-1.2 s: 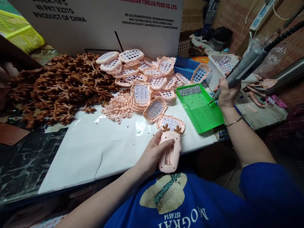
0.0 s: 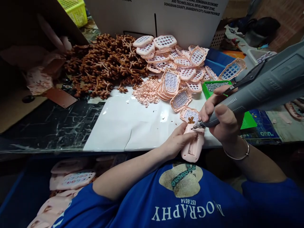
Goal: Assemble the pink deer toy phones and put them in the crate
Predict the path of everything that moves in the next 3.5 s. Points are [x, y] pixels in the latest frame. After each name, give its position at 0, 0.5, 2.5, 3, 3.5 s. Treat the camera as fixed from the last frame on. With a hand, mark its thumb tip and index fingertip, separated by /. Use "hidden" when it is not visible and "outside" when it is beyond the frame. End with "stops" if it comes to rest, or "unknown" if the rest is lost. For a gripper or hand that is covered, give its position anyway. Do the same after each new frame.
pink deer toy phone with antlers: [193, 143] [194, 145] [178, 123] stops
grey electric screwdriver: [261, 87] [296, 79] hidden outside [264, 63]
left hand: [200, 133]/[196, 128] [200, 134]/[196, 129] [184, 128]/[185, 119] stops
right hand: [216, 106]/[219, 93] [228, 109]/[226, 92] unknown

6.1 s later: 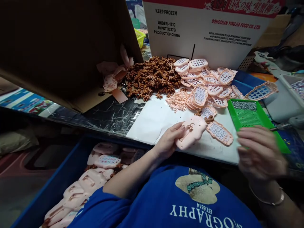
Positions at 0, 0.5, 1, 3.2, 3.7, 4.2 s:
pink deer toy phone with antlers: [191, 132] [181, 133] [179, 139] hidden hidden hidden
left hand: [186, 126]/[191, 125] [175, 126]/[182, 129] [180, 143]/[179, 134] [97, 174]/[91, 177] [114, 86]/[112, 87] [122, 87]/[108, 76]
right hand: [228, 147]/[228, 144] [192, 134]/[191, 134] [187, 138]/[186, 132] [198, 147]/[194, 141] [195, 149]/[191, 144] [194, 147]/[190, 143]

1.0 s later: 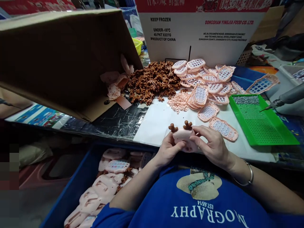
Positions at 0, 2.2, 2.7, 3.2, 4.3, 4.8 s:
pink phone back shell: hidden hidden [117, 85] [121, 83] [157, 119] [185, 125]
green circuit board: hidden hidden hidden hidden [172, 147] [190, 143]
small black round speaker: hidden hidden hidden hidden [179, 150] [197, 145]
left hand: [185, 143]/[183, 134] [109, 178]/[104, 182] [118, 94]/[116, 95] [125, 94]/[111, 85] [161, 109]/[150, 106] [184, 120]/[180, 116]
right hand: [192, 137]/[190, 131] [203, 145]/[199, 140] [201, 148]/[196, 142] [199, 146]/[196, 142] [190, 137]/[183, 128] [210, 141]/[201, 136]

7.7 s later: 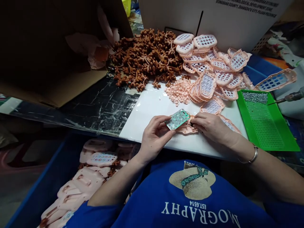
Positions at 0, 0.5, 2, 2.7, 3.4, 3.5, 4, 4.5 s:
green circuit board: [178, 119] [186, 123] [206, 122] [209, 119] [209, 123] [208, 124] [204, 123] [198, 120]
left hand: [175, 132]/[173, 120] [181, 134]/[189, 120] [192, 127]/[190, 129] [192, 125]/[189, 128] [192, 126]/[190, 128] [191, 126]/[189, 129] [191, 128]/[191, 130] [191, 132]/[190, 133]
right hand: [195, 124]/[191, 125] [190, 117]/[184, 112] [208, 123]/[206, 123] [210, 121]/[210, 121] [210, 125]/[208, 124] [209, 125]/[207, 125] [206, 124]/[206, 126] [201, 121]/[198, 120]

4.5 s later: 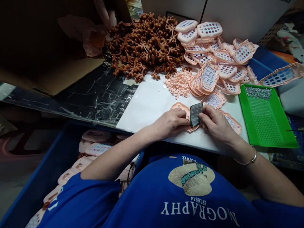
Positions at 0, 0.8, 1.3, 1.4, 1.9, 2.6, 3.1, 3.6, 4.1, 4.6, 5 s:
pink phone back shell: [185, 115] [185, 115] [184, 114] [184, 114] [184, 114] [186, 130] [184, 132] [183, 133] [183, 133] [188, 130] [192, 130]
green circuit board: [196, 114] [196, 114] [195, 113] [195, 113] [193, 113] [188, 124] [189, 129] [187, 130] [187, 131] [186, 131] [187, 127]
left hand: [189, 126]/[188, 127] [189, 130]/[187, 128] [189, 129]/[188, 128] [190, 129]/[188, 128] [187, 130]/[189, 128] [186, 138]/[184, 111] [188, 142]/[181, 113] [188, 142]/[180, 113] [187, 142]/[180, 112] [190, 145]/[191, 135] [190, 140]/[189, 135]
right hand: [199, 115]/[197, 114] [199, 114]/[197, 115] [198, 113]/[198, 115] [198, 113]/[198, 115] [197, 112]/[198, 115] [191, 119]/[185, 116] [191, 137]/[187, 124] [191, 138]/[186, 128] [191, 138]/[187, 129] [190, 137]/[187, 130] [189, 136]/[187, 131]

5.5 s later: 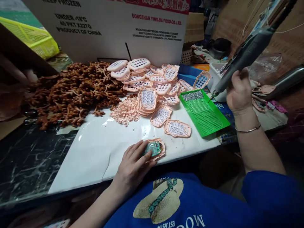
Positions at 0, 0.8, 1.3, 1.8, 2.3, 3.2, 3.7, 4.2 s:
grey electric screwdriver: [243, 60] [222, 75] [223, 75] [205, 108] [196, 112] [197, 114] [195, 111] [197, 101]
pink phone back shell: [153, 150] [162, 148] [162, 148] [165, 149] stops
green circuit board: [153, 149] [163, 147] stops
left hand: [152, 159]/[153, 154] [163, 157]/[165, 153] [164, 157]/[164, 154] [167, 159]/[164, 158] [168, 157]/[171, 146] stops
right hand: [235, 73]/[226, 60] [201, 89]/[205, 83] [200, 88]/[206, 82] [181, 116]/[188, 98] [170, 125]/[174, 113] [171, 126]/[175, 113] [168, 127]/[172, 111] [166, 127]/[169, 117]

